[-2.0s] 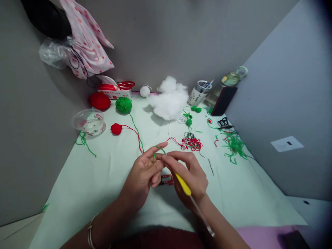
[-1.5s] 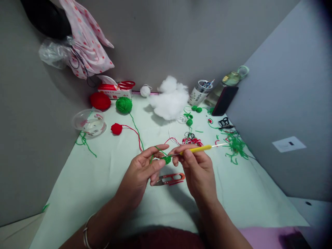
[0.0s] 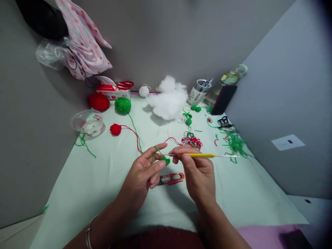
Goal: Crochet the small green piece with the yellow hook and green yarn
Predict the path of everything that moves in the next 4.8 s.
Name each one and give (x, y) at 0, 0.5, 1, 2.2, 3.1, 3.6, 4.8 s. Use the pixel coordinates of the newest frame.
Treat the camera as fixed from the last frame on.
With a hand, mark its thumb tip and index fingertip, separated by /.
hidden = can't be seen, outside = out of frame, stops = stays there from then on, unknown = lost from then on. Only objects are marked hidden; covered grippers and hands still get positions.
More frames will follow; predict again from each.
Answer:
yellow-handled crochet hook: (201, 156) (207, 156) (209, 157) (208, 157) (199, 152) (196, 151) (209, 158)
small green crochet piece: (166, 161) (163, 159) (164, 160) (165, 161) (166, 170) (164, 161) (162, 157)
left hand: (170, 160)/(167, 146) (165, 156)/(164, 155) (166, 156)/(165, 157) (168, 158)/(165, 158) (168, 164)/(165, 168) (169, 162)/(163, 144) (165, 155)/(164, 142)
right hand: (180, 153)/(173, 153) (190, 153)/(181, 155) (192, 154)/(182, 155) (190, 154)/(182, 155) (183, 156)/(176, 163) (183, 150)/(175, 153) (183, 155)/(173, 154)

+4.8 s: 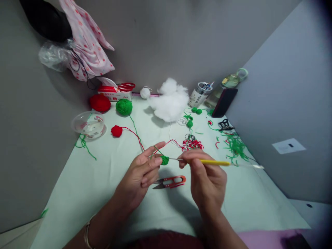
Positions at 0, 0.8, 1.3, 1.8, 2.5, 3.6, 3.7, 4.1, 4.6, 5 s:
yellow-handled crochet hook: (214, 163) (200, 159) (208, 166) (209, 176) (181, 197) (193, 191) (211, 164) (181, 190) (201, 153) (198, 185)
right hand: (187, 159)/(177, 158) (181, 155)/(175, 155) (185, 163)/(176, 161) (184, 170)/(175, 167) (171, 171)/(162, 165) (176, 166)/(166, 163) (186, 159)/(177, 158) (172, 166)/(164, 159) (185, 153)/(177, 155) (175, 168)/(165, 164)

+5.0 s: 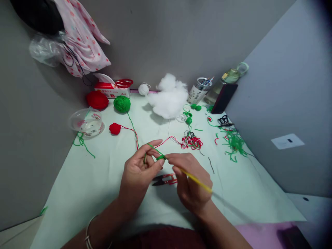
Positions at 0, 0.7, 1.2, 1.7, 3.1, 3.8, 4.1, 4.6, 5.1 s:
yellow-handled crochet hook: (197, 181) (185, 183) (255, 186) (200, 156) (196, 162) (200, 152) (224, 158) (204, 149) (202, 147)
small green crochet piece: (161, 158) (177, 179) (204, 214) (170, 162) (167, 161) (167, 161) (180, 182) (164, 163) (166, 162)
green yarn ball: (122, 104) (122, 104) (123, 101) (125, 111) (125, 111) (125, 111) (124, 113) (120, 110) (113, 107)
left hand: (167, 159)/(161, 142) (169, 155)/(169, 143) (196, 203)/(206, 174) (172, 161)/(168, 141) (169, 161)/(165, 140) (169, 164)/(169, 145) (181, 187)/(181, 151) (166, 160)/(163, 140) (166, 159)/(164, 141)
right hand: (174, 165)/(164, 161) (174, 159)/(167, 154) (213, 181)/(206, 185) (180, 155)/(175, 155) (176, 157)/(170, 157) (185, 155)/(178, 158) (211, 168)/(203, 177) (187, 151)/(178, 155) (189, 147)/(181, 153)

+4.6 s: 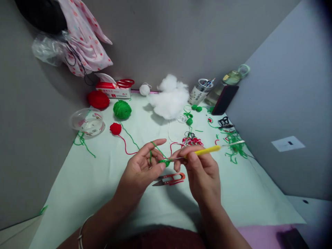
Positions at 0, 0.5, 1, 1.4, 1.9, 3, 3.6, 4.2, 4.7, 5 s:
yellow-handled crochet hook: (205, 151) (204, 149) (202, 200) (215, 171) (186, 190) (213, 164) (181, 198) (199, 160) (196, 159) (199, 148)
green yarn ball: (122, 110) (115, 107) (112, 108) stops
right hand: (189, 152)/(180, 156) (191, 149)/(182, 154) (173, 174)/(164, 167) (188, 163)/(180, 160) (175, 165)/(168, 158) (186, 161)/(178, 159) (174, 170)/(162, 165) (175, 157)/(168, 157) (179, 155)/(171, 156) (186, 149)/(178, 153)

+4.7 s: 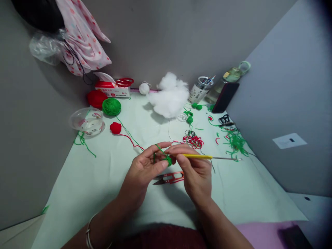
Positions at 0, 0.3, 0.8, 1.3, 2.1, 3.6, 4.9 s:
yellow-handled crochet hook: (198, 157) (201, 146) (181, 194) (196, 171) (203, 150) (199, 146) (199, 157)
right hand: (180, 153)/(172, 154) (187, 147)/(179, 151) (171, 167)/(161, 161) (172, 159)/(165, 156) (187, 151)/(178, 153) (188, 148)/(179, 152) (180, 153)/(172, 154)

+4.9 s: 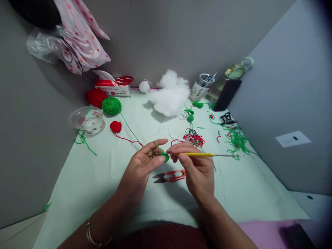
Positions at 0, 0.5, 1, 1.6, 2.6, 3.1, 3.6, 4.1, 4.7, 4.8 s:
yellow-handled crochet hook: (199, 155) (199, 145) (199, 145) (208, 162) (181, 186) (200, 148) (200, 173) (198, 156) (197, 156) (201, 151)
small green crochet piece: (166, 157) (161, 162) (165, 159) (161, 156) (165, 156) (166, 156) (160, 157) (167, 159) stops
right hand: (179, 151)/(172, 153) (188, 144)/(180, 149) (187, 146)/(177, 151) (183, 157)/(175, 155) (172, 161)/(162, 156) (183, 147)/(175, 149) (175, 162)/(164, 158) (181, 152)/(172, 153) (180, 151)/(173, 152) (182, 149)/(174, 151)

